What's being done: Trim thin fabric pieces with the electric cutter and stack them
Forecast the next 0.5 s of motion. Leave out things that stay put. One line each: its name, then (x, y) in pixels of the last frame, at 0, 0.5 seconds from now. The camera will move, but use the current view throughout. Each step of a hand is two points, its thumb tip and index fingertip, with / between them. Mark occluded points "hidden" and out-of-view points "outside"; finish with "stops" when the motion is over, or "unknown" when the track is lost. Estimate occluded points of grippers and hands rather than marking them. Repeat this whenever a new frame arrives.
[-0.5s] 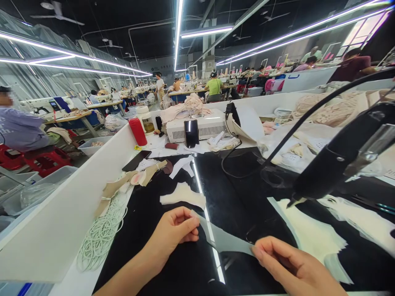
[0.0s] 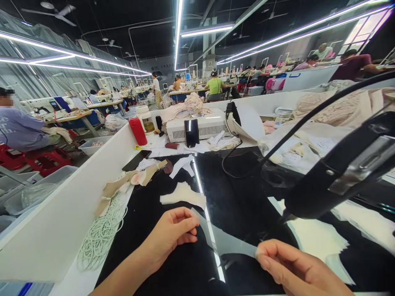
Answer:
left hand: (204, 218)/(196, 227) (213, 241)/(209, 241)

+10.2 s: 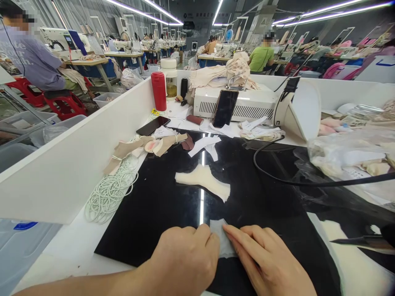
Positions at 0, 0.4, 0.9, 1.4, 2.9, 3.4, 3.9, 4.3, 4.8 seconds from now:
thin translucent gray fabric piece: (222, 238) (222, 238) (219, 225) (221, 228) (238, 253) (238, 256) stops
black electric cutter: (380, 243) (380, 243) (380, 243) (380, 243) (380, 243) (380, 243) (371, 236) (328, 222) (326, 222)
left hand: (197, 246)/(207, 257) (196, 248)/(207, 256) (222, 252)/(228, 241) (228, 256)/(227, 239) (223, 262)/(227, 251) (226, 268)/(227, 253) (222, 268)/(226, 252) (229, 266)/(228, 253) (228, 268)/(228, 253)

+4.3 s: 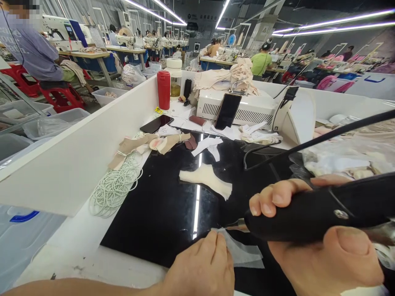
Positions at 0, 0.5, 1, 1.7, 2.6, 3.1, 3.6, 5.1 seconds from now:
thin translucent gray fabric piece: (237, 250) (237, 249) (235, 249) (235, 250) (236, 252) (230, 234) hidden (211, 220)
black electric cutter: (324, 212) (322, 213) (324, 214) (321, 214) (317, 214) outside outside outside
left hand: (228, 258)/(227, 247) (228, 259)/(227, 247) (226, 259)/(225, 246) (225, 262)/(225, 247) (222, 258)/(223, 248) (215, 244)/(222, 234) unknown
right hand: (338, 223)/(319, 183) (339, 225)/(317, 185) (341, 224)/(325, 188) (304, 212)/(309, 185) (291, 219)/(292, 186) unknown

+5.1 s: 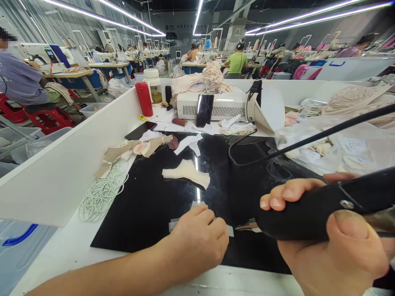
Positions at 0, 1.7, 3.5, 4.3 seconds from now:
thin translucent gray fabric piece: (196, 210) (197, 222) (190, 222) (181, 222)
black electric cutter: (327, 210) (263, 210) hidden (183, 210)
left hand: (218, 230)/(216, 236) (173, 241)/(176, 225) (166, 255)/(172, 243) (165, 254)/(172, 240)
right hand: (330, 202)/(326, 180) (250, 219)/(264, 179) unknown

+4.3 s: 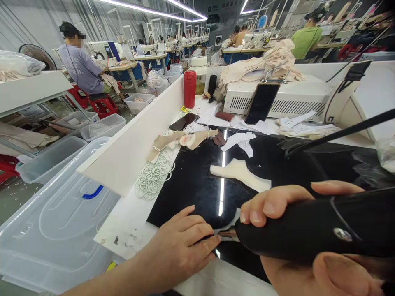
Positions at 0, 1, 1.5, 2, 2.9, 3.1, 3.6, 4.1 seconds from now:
thin translucent gray fabric piece: (233, 224) (227, 228) (239, 227) (244, 230) (244, 234) stops
black electric cutter: (321, 230) hidden hidden outside outside outside outside hidden
left hand: (215, 251)/(221, 239) (208, 235)/(213, 236) (210, 240)/(217, 239) (228, 248)/(249, 217) (230, 265)/(254, 219) (229, 265)/(254, 218) (228, 251)/(253, 222) (230, 259)/(254, 223)

